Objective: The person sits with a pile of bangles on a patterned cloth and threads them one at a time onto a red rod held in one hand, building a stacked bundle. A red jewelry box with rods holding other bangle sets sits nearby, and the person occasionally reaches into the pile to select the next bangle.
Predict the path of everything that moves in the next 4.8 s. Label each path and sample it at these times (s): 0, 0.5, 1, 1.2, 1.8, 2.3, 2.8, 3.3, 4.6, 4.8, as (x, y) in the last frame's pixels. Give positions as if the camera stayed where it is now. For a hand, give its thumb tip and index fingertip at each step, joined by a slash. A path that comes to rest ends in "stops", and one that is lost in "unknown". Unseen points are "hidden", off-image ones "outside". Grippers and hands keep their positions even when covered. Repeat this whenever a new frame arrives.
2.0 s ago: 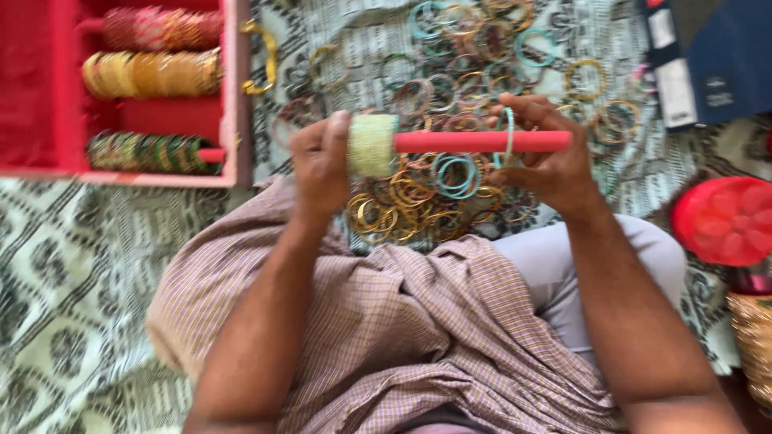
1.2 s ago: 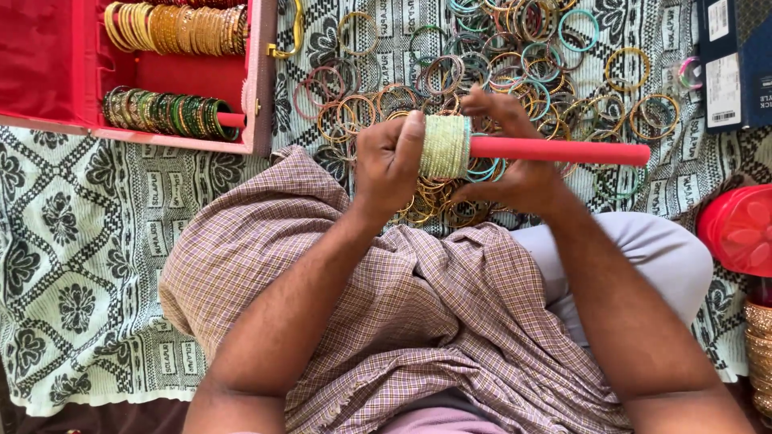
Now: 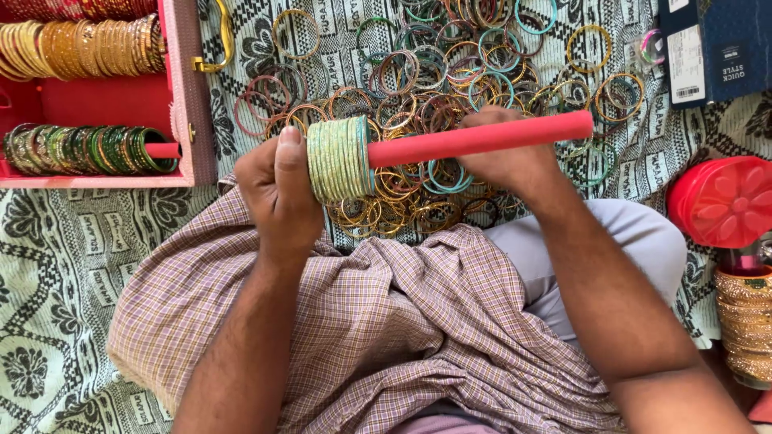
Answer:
red rod with stacked bangles: (428, 147) (406, 129) (366, 108) (383, 118) (462, 173) (462, 165) (447, 152) (442, 148) (384, 111) (390, 123)
turquoise bangle: (365, 156) (344, 149) (311, 126) (330, 137) (413, 175) hidden hidden hidden hidden hidden
turquoise bangle: hidden (486, 147) (585, 105) (584, 113) (432, 176) (405, 171) (387, 158) (382, 156) (333, 126) (342, 137)
turquoise bangle: (451, 171) (451, 171) (451, 171) (451, 171) (451, 171) (451, 171) (451, 171) (442, 173) (531, 102) (569, 109)
left hand: (284, 137)/(304, 186) (258, 130)/(286, 177) (220, 105)/(260, 153) (246, 113)/(281, 154) (351, 148)/(358, 185) (329, 152)/(351, 188) (301, 142)/(309, 192) (300, 138)/(312, 187) (245, 111)/(263, 168) (258, 105)/(267, 160)
right hand: (460, 141)/(469, 147) (507, 151)/(491, 106) (557, 149)/(596, 48) (556, 156)/(598, 52) (428, 217)/(427, 136) (463, 152)/(475, 142) (466, 164)/(485, 161) (471, 168)/(477, 160) (512, 135)/(535, 53) (533, 151)/(580, 46)

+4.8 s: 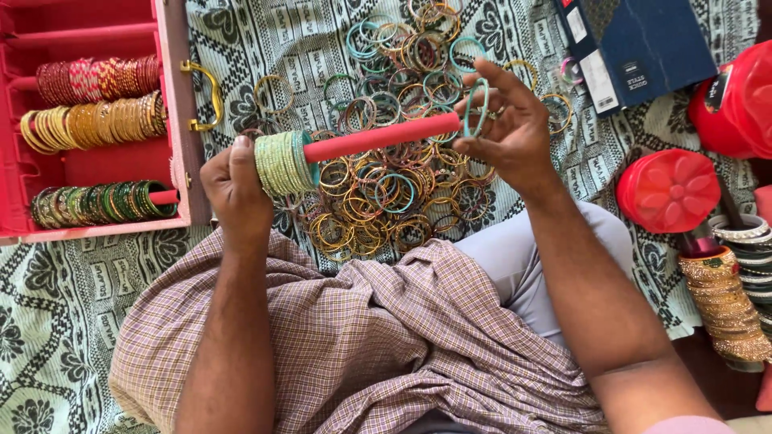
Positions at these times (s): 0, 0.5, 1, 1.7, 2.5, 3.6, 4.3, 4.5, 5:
red rod with stacked bangles: (347, 145) (393, 162) (412, 169) (383, 156) (345, 144) (401, 156) (388, 137) (385, 139) (382, 143)
turquoise bangle: (309, 159) (356, 171) hidden hidden hidden hidden hidden hidden hidden
turquoise bangle: (476, 111) (405, 159) (378, 174) (341, 170) (307, 158) (368, 162) hidden hidden hidden
turquoise bangle: (394, 192) (394, 192) (394, 192) (394, 192) (429, 132) (387, 158) (348, 149) (347, 156) (344, 158)
left hand: (238, 140)/(249, 184) (299, 151)/(319, 181) (318, 158)/(332, 192) (263, 164)/(276, 206) (225, 147)/(244, 192) (306, 145)/(323, 181) (276, 148)/(294, 182) (268, 151)/(281, 188) (264, 155)/(278, 192)
right hand: (458, 147)/(478, 65) (401, 202)/(394, 129) (369, 220)/(364, 140) (404, 184)/(428, 166) (426, 160)/(418, 105) (390, 195)/(375, 128) (419, 178)/(416, 165) (402, 211)/(394, 184) (416, 181)/(415, 174)

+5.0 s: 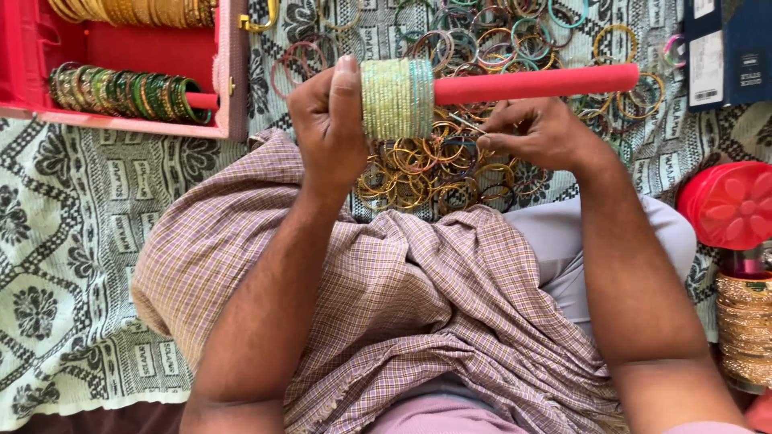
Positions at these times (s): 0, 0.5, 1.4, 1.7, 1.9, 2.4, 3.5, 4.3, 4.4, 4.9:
red rod with stacked bangles: (480, 88) (475, 81) (445, 116) (395, 100) (366, 91) (406, 72) (511, 130) (449, 64) (446, 68) (434, 53)
turquoise bangle: (431, 98) (426, 88) (408, 121) (361, 106) (330, 102) (367, 80) hidden hidden hidden hidden
turquoise bangle: (513, 82) (513, 82) (513, 82) (520, 87) (529, 80) (567, 69) (467, 130) (395, 82) (397, 85) (385, 73)
left hand: (342, 73)/(343, 123) (348, 58)/(361, 107) (352, 57)/(340, 104) (291, 60)/(309, 79) (277, 70)/(266, 77) (292, 46)/(308, 93) (408, 93)/(414, 133) (323, 50)/(320, 109) (326, 48)/(321, 107) (317, 38)/(329, 94)
right hand: (484, 143)/(483, 135) (472, 148)/(478, 135) (507, 86)/(553, 44) (507, 84)/(549, 33) (522, 79)/(555, 19) (578, 89)/outside (460, 175)/(471, 81) (571, 24)/(583, 15) (572, 24)/(586, 9) (566, 44)/(584, 11)

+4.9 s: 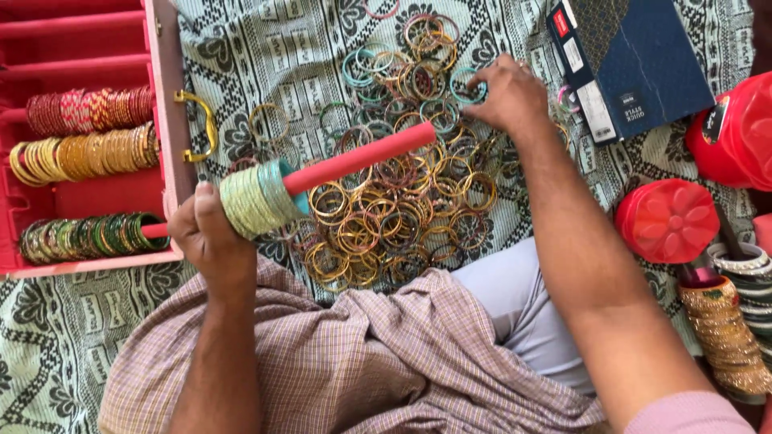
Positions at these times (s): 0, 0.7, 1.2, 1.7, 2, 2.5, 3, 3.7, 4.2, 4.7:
red rod with stacked bangles: (320, 172) (288, 220) (286, 222) (286, 227) (285, 223) (287, 218) (311, 215) (308, 199) (323, 205) (324, 207)
turquoise bangle: (293, 187) (268, 222) (265, 225) (262, 229) (263, 225) (260, 221) (271, 224) (278, 217) (290, 220) (287, 227)
turquoise bangle: (468, 86) (459, 90) (454, 107) (448, 103) (427, 117) (438, 135) (414, 218) (414, 218) (418, 231) (430, 219)
turquoise bangle: (439, 116) (439, 116) (439, 116) (453, 112) (431, 127) (448, 148) (394, 241) stops
turquoise bangle: hidden hidden hidden (419, 154) (431, 157) (451, 160) (402, 229) stops
left hand: (202, 192)/(228, 231) (216, 226)/(193, 225) (224, 232)/(192, 229) (217, 235)/(184, 227) (215, 232)/(176, 219) (211, 222)/(174, 220) (185, 234)/(182, 233) (170, 238)/(190, 250) (191, 224)/(218, 261) (184, 231)/(210, 267)
right hand: (462, 118)/(471, 88) (454, 120)/(460, 88) (441, 121)/(452, 115) (446, 130)/(456, 125) (423, 150)/(432, 140) (439, 167)/(449, 152) (465, 174)/(453, 158) (420, 214)/(407, 189) (434, 225)/(442, 208) (438, 212)/(454, 210)

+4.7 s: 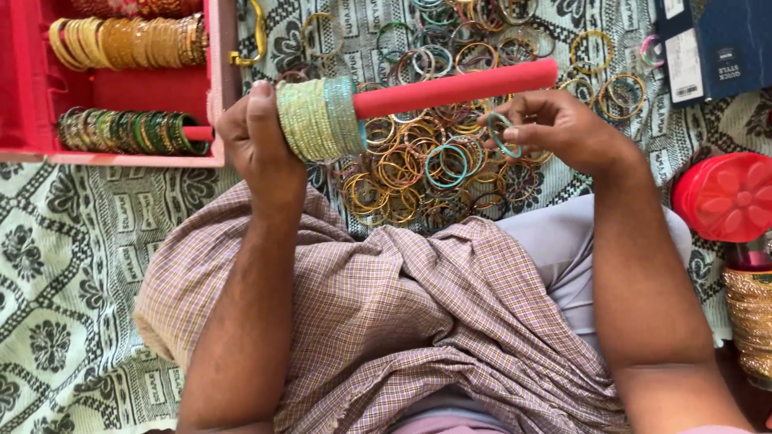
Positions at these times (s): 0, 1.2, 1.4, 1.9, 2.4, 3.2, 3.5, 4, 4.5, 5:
red rod with stacked bangles: (401, 99) (415, 102) (423, 109) (452, 122) (466, 136) (446, 129) (443, 125) (400, 91) (375, 82) (384, 82)
turquoise bangle: (503, 135) (597, 68) (562, 85) (473, 116) (427, 138) (403, 132) (397, 126) (363, 104) (348, 93) (359, 92)
turquoise bangle: (448, 165) (448, 165) (448, 165) (448, 165) (448, 165) (448, 165) (451, 170) (498, 111) (547, 80) (558, 67)
left hand: (259, 94)/(276, 143) (282, 90)/(304, 123) (307, 97)/(313, 110) (333, 107)/(346, 153) (349, 118)/(354, 165) (314, 119)/(316, 168) (304, 116)/(311, 165) (257, 91)/(286, 142) (242, 87)/(263, 127) (261, 85)/(283, 130)
right hand: (506, 135)/(522, 137) (573, 112)/(603, 23) (547, 136)/(567, 49) (468, 164)/(471, 77) (428, 185)/(422, 103) (455, 160)/(475, 149) (455, 162)/(473, 151) (500, 137)/(500, 67) (527, 116)/(553, 43) (538, 108)/(572, 22)

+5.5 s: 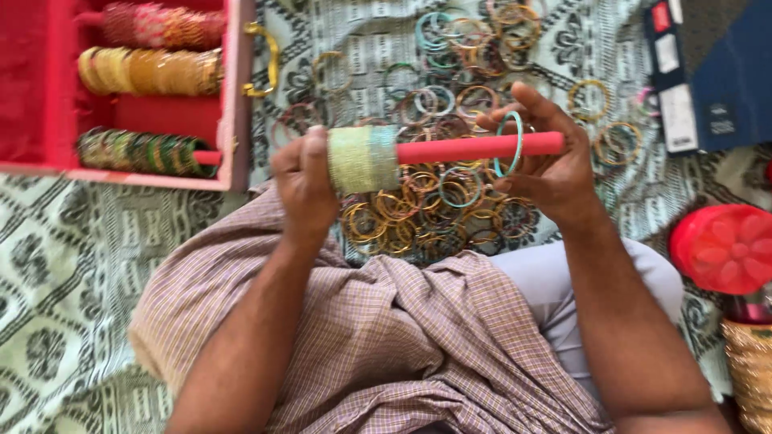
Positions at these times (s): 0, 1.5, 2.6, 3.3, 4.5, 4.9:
red rod with stacked bangles: (431, 151) (453, 164) (389, 142) (411, 134) (472, 182) (499, 408)
turquoise bangle: (509, 143) (417, 168) (362, 139) (383, 143) hidden hidden
turquoise bangle: (460, 187) (460, 187) (481, 133) (556, 114) (448, 180) (471, 384)
left hand: (314, 133)/(342, 162) (339, 153)/(352, 191) (268, 130)/(288, 170) (295, 124)/(317, 160) (366, 156)/(373, 195) (371, 363)/(371, 384)
right hand: (498, 186)/(515, 99) (465, 180)/(468, 148) (479, 160)/(477, 108) (543, 144)/(558, 82) (437, 222)/(439, 152) (455, 426)/(464, 345)

